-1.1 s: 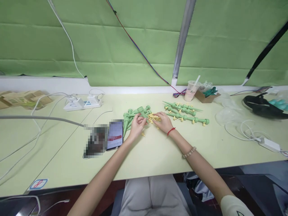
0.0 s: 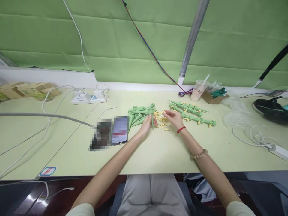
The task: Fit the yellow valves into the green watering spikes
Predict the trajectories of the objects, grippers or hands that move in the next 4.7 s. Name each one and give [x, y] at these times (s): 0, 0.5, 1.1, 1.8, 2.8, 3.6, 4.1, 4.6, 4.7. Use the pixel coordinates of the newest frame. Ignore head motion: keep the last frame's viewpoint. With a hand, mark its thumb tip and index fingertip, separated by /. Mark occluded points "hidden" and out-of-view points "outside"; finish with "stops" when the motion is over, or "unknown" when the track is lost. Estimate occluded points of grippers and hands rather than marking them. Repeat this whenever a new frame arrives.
small yellow valve: [163, 113] [162, 113] [159, 115] [159, 117] [159, 118] hidden hidden hidden hidden
left hand: [153, 113]/[155, 117] [158, 116]/[158, 116] [158, 117]/[153, 122] [159, 119]/[156, 124] [160, 120]/[155, 125] [153, 115]/[149, 119] [158, 116]/[157, 117] [159, 119]/[159, 118] [159, 120]/[159, 120]
right hand: [163, 113]/[163, 111] [164, 113]/[161, 113] [161, 116]/[160, 116] [160, 118]/[161, 122] [159, 118]/[162, 123] [159, 138]/[160, 135] [165, 112]/[165, 109] [162, 115]/[162, 114] [162, 114]/[161, 117]

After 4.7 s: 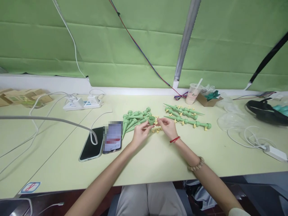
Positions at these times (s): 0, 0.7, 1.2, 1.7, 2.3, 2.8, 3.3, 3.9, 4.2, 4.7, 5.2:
green watering spike: [152, 121] [174, 126] [181, 124] [185, 127] [189, 133] [189, 128] [185, 124] stops
green watering spike: hidden hidden hidden hidden hidden hidden hidden [145, 114] [141, 119] [142, 123] [146, 123]
small yellow valve: [157, 119] [179, 128] [188, 126] [192, 130] hidden hidden hidden hidden hidden hidden hidden
left hand: [154, 126]/[154, 125] [171, 128]/[172, 130] [184, 130]/[184, 132] [186, 133]/[188, 133] [181, 130]/[189, 130] [184, 124]/[186, 126] [149, 121]/[149, 118] [147, 120]/[144, 115] [146, 122]/[140, 116] [147, 124]/[141, 118] [151, 123]/[147, 118]
right hand: [157, 119]/[156, 122] [176, 120]/[177, 133] [189, 123]/[188, 135] [190, 123]/[193, 134] [187, 126]/[191, 137] [184, 128]/[183, 129] [186, 124]/[191, 115] [152, 131]/[152, 129] [158, 126]/[158, 119] [153, 117]/[152, 116] [156, 117]/[156, 117]

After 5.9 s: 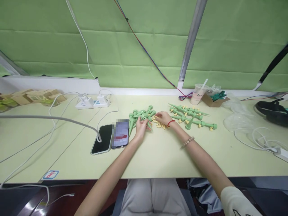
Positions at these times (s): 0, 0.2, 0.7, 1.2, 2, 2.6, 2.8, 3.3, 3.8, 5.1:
green watering spike: [146, 120] [147, 120] [146, 121] [149, 120] [156, 123] [157, 124] [158, 125] [160, 121] stops
small yellow valve: hidden [160, 115] [152, 120] [161, 115] [160, 122] [161, 121] [161, 123] [163, 124] [163, 127] [164, 125]
left hand: [150, 119]/[145, 115] [151, 120]/[146, 115] [150, 122]/[147, 118] [154, 118]/[151, 116] [161, 127]/[157, 115] [159, 122]/[158, 115] [160, 123]/[160, 115] [160, 124]/[161, 116] [161, 126]/[162, 119] [161, 126]/[162, 119]
right hand: [156, 119]/[155, 117] [161, 116]/[160, 115] [154, 124]/[152, 120] [161, 115]/[161, 117] [162, 123]/[159, 122] [161, 121]/[159, 121] [161, 124]/[160, 127] [163, 120]/[165, 130] stops

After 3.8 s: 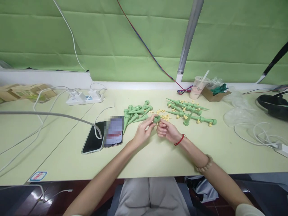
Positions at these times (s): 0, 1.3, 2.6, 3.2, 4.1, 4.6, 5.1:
green watering spike: [157, 120] [157, 120] [147, 117] [149, 118] [153, 119] [154, 120] [164, 123]
small yellow valve: hidden hidden [164, 116] [159, 115] [159, 121] [159, 120] [171, 123]
left hand: [156, 123]/[158, 115] [156, 123]/[158, 116] [146, 115]/[145, 108] [151, 117]/[151, 112] [155, 122]/[155, 113] [155, 123]/[157, 113] [164, 126]/[167, 116]
right hand: [159, 117]/[162, 128] [159, 117]/[163, 128] [164, 118]/[163, 117] [159, 117]/[156, 115] [160, 116]/[161, 128] [159, 117]/[162, 127] [169, 119]/[173, 130]

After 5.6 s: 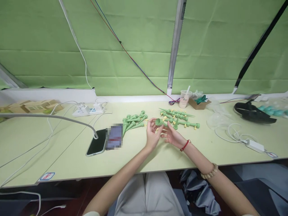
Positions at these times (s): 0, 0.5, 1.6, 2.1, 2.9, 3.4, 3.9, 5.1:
green watering spike: [161, 123] [177, 115] stops
green watering spike: hidden hidden hidden hidden [142, 128] [145, 125] stops
small yellow valve: hidden hidden [152, 125] [154, 120] [152, 117] [156, 117] [152, 119] [149, 122]
left hand: [162, 124]/[156, 119] [155, 132]/[154, 126] [144, 122]/[140, 120] unknown
right hand: [167, 120]/[160, 129] [175, 110]/[178, 115] [150, 128]/[150, 127] [155, 121]/[153, 120] [153, 118]/[151, 117] [154, 118]/[154, 118] [153, 119]/[151, 120] [150, 123]/[150, 123]

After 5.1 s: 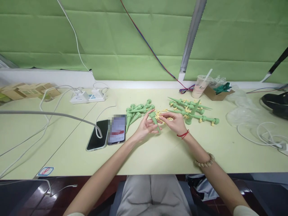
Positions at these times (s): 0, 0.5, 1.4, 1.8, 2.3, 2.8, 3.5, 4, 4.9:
green watering spike: [155, 120] [154, 120] [154, 122] [154, 123] [154, 124] [153, 118] [146, 120] [150, 122] [149, 120]
small yellow valve: [158, 115] [157, 118] [158, 121] [159, 119] [159, 118] [158, 118] hidden hidden hidden
small yellow valve: hidden hidden hidden hidden hidden hidden [162, 112] [160, 114] [156, 120]
left hand: [160, 126]/[155, 110] [158, 125]/[155, 111] [157, 127]/[156, 112] [158, 126]/[156, 112] [158, 125]/[156, 114] [155, 122]/[154, 110] [150, 120]/[144, 109] [153, 122]/[147, 112] [153, 125]/[151, 113]
right hand: [159, 117]/[159, 117] [158, 118]/[156, 119] [157, 122]/[162, 131] [158, 120]/[161, 128] [158, 123]/[160, 126] [161, 112]/[161, 123] [162, 114]/[161, 111] [160, 116]/[161, 114] [158, 118]/[160, 129]

